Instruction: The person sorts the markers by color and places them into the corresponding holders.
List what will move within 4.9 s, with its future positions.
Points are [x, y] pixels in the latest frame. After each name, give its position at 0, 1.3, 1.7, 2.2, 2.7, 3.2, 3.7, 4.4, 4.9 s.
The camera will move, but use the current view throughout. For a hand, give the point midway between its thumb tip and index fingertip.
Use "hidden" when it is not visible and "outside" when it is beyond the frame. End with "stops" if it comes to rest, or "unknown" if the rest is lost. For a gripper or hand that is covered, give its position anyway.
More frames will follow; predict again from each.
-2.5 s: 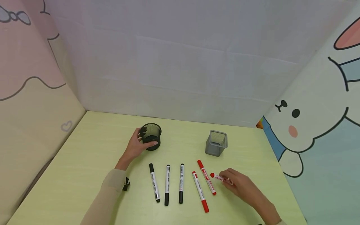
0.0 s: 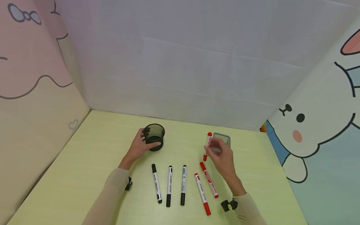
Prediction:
white marker with red cap: [208, 146] [193, 135] [189, 133] [181, 129] [174, 126] [168, 124] [159, 126] [153, 134] [151, 136]
right hand: [206, 145] [192, 133] [188, 130] [181, 126] [174, 123] [167, 122] [157, 124] [150, 131] [147, 135]

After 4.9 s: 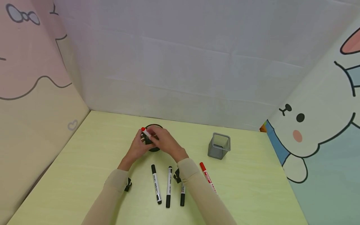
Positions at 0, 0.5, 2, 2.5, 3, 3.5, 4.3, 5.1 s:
right hand: [146, 135] [147, 137] [161, 135] [168, 139] [174, 144] [180, 149] [191, 159] [201, 169]

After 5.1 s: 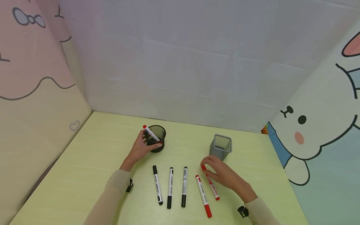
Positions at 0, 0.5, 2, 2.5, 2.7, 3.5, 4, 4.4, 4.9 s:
white marker with red cap: [204, 196] [204, 196] [203, 198] [202, 198] [200, 197] [201, 190] [200, 186] [201, 182] [200, 170]
right hand: [202, 170] [204, 182] [201, 204] [199, 203] [198, 201] [195, 196] [194, 190] [194, 184] [195, 170]

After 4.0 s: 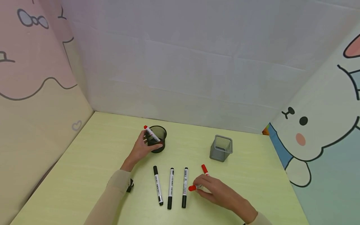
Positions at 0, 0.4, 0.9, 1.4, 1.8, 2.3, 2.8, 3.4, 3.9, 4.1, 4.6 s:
white marker with red cap: [201, 187] [201, 182] [200, 171] [197, 160] [195, 153] [192, 144] [187, 140] [182, 133] [178, 130] [177, 129] [175, 129]
right hand: [194, 191] [194, 184] [195, 170] [194, 160] [193, 153] [190, 145] [186, 140] [181, 134] [177, 130] [175, 128] [173, 128]

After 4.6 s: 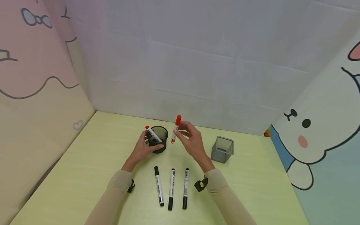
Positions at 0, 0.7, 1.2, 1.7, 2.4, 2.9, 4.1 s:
white marker with red cap: [176, 129] [174, 132] [172, 134] [169, 135] [174, 130] [171, 128] [159, 132]
right hand: [174, 128] [173, 130] [171, 132] [169, 135] [168, 131] [165, 129] [156, 132]

